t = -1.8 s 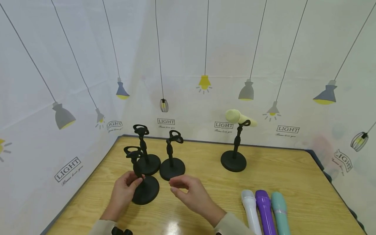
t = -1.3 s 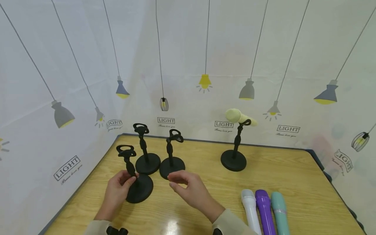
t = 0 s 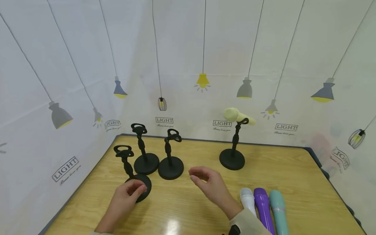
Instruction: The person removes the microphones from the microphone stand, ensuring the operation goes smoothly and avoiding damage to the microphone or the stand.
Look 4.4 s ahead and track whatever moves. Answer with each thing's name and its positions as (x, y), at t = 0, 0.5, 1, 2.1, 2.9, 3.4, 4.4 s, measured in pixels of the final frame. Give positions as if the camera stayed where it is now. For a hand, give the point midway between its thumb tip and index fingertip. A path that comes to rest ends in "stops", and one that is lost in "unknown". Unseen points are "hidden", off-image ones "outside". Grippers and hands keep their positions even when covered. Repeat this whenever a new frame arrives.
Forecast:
black microphone stand: (234, 144) (234, 144) (234, 144) (234, 144) (234, 144) (235, 145) (226, 161)
pale yellow microphone: (238, 116) (238, 116) (238, 116) (238, 116) (238, 116) (237, 117) (231, 132)
left hand: (149, 182) (177, 179) (199, 171) (223, 155) (229, 147) (233, 146) (225, 158)
right hand: (190, 171) (207, 161) (221, 153) (235, 142) (238, 139) (238, 139) (230, 156)

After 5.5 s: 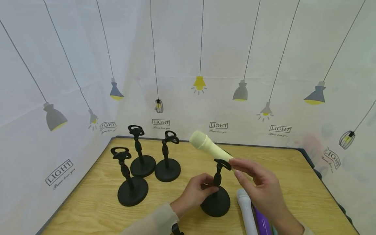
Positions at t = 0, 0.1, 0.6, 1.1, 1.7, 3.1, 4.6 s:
black microphone stand: (217, 186) (216, 188) (214, 194) stops
pale yellow microphone: (218, 153) (217, 155) (215, 162) (214, 164) (213, 164) (200, 155) (189, 148)
left hand: (217, 181) (217, 183) (215, 190) (216, 191) (215, 194) stops
right hand: (233, 165) (233, 165) (221, 161) (210, 162) (207, 161) (197, 154) (188, 150)

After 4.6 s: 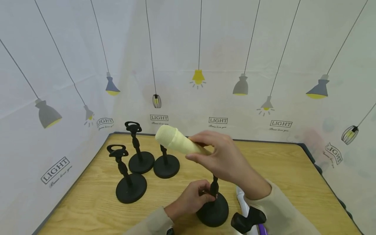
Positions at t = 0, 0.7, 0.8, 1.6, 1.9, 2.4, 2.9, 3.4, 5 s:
black microphone stand: (214, 192) (215, 192) (215, 192) (211, 192) (208, 191) (204, 190) (202, 191) stops
pale yellow microphone: (187, 146) (177, 129) (179, 130) (213, 136) (226, 140) (247, 157) (260, 172) (269, 185) hidden
left hand: (214, 191) (215, 192) (214, 192) (212, 191) (209, 191) (206, 190) (205, 190) stops
right hand: (187, 149) (179, 135) (181, 135) (211, 138) (223, 143) (241, 157) (256, 172) (269, 184) unknown

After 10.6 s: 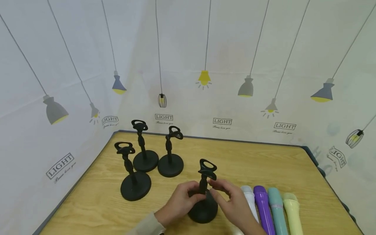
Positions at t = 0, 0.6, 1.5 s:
black microphone stand: (203, 190) (183, 185) (166, 178)
left hand: (207, 189) (188, 182) (170, 176)
right hand: (209, 181) (204, 179) (195, 177)

